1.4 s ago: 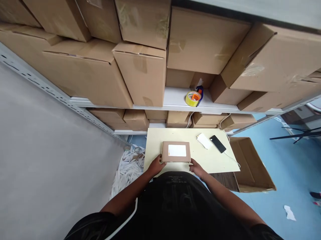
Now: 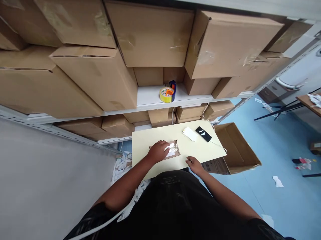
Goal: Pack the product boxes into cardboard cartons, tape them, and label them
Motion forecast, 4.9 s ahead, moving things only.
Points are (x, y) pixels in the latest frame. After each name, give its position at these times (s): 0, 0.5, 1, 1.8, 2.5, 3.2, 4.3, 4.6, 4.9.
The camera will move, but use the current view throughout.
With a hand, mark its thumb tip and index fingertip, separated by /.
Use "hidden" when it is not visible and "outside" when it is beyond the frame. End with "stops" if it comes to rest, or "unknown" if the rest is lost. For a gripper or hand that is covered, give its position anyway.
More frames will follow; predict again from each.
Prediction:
left hand: (169, 148)/(171, 147) (194, 137)/(192, 137) (189, 131)/(186, 126) (189, 132)/(186, 126) (189, 132)/(186, 127) (189, 133)/(186, 126) (187, 131)/(185, 128) stops
right hand: (187, 160)/(186, 159) (205, 157)/(202, 157) (210, 138)/(208, 136) (205, 137)/(207, 130) (209, 136)/(208, 133) (206, 130)/(208, 133) unknown

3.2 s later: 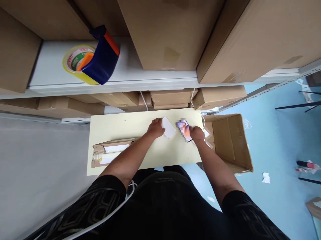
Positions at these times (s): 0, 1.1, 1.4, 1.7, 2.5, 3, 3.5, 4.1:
white adhesive label: hidden hidden hidden hidden hidden (164, 126) (157, 123) (131, 124)
left hand: (164, 129)/(163, 118) (162, 125)/(162, 121) (162, 124)/(161, 123) (163, 125)/(162, 123) (168, 138)/(168, 138) (157, 125)/(156, 125) (149, 121)/(148, 123) (127, 122)/(126, 128)

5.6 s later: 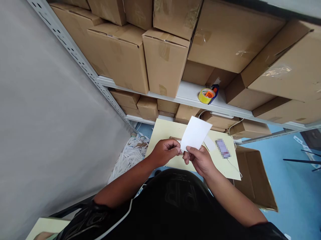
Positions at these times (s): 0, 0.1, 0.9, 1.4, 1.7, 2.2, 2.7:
white adhesive label: (195, 135) (196, 134) (179, 143) (178, 146) (186, 136) (182, 146) (184, 146)
label backing paper: hidden hidden (176, 141) (147, 159) hidden hidden hidden
left hand: (180, 150)/(178, 152) (180, 149)/(179, 152) (183, 150)/(182, 151) (136, 164)/(135, 168) (123, 167)/(122, 170) (165, 146)/(167, 152) (176, 143)/(173, 146)
right hand: (187, 147)/(185, 152) (187, 146)/(185, 152) (186, 147)/(184, 149) (190, 143)/(189, 145) (195, 141)/(194, 142) (194, 151)/(194, 149) (193, 152)/(191, 151)

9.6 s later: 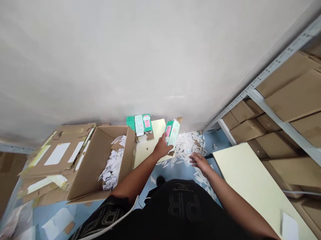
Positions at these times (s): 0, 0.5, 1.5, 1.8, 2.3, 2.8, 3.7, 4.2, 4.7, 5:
green and pink product box: (172, 134) (235, 149) (285, 172) (288, 168) (289, 170) (292, 178) outside stops
pale blue tumbler: hidden hidden (256, 171) (261, 170) (264, 171) (266, 175) (293, 165) (288, 162) (290, 164) (285, 162)
left hand: (172, 147)/(165, 133) (213, 162)/(216, 146) (261, 168)/(264, 162) (259, 162)/(264, 161) (263, 170)/(269, 169) (263, 177)/(264, 171) (306, 149)/(299, 147) (295, 159)/(290, 156) (304, 161)/(294, 160) (296, 161)/(289, 156)
right hand: (192, 154)/(191, 156) (219, 150)/(222, 147) (247, 174)/(255, 169) (256, 174)/(270, 173) (267, 180)/(267, 176) (256, 179)/(266, 174) (301, 176)/(282, 168) (291, 172)/(280, 167) (285, 172)/(279, 170) (284, 170)/(277, 167)

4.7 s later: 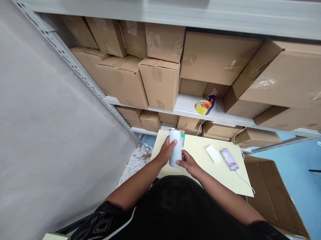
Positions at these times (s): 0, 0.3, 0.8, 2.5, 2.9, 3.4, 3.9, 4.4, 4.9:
green and pink product box: (182, 140) (182, 140) (182, 140) (185, 140) (182, 146) (181, 149) (187, 148) stops
pale blue tumbler: (175, 147) (173, 147) (174, 148) hidden (194, 145) (186, 148) (186, 156) hidden hidden
left hand: (176, 140)/(175, 138) (175, 142)/(172, 138) (176, 146)/(173, 139) (176, 135)/(176, 137) (176, 145)/(175, 149) (178, 150)/(177, 153) (180, 154)/(179, 153) (181, 152)/(182, 143) (185, 157)/(185, 156)
right hand: (177, 161)/(177, 155) (176, 160)/(175, 153) (181, 153)/(182, 150) unknown

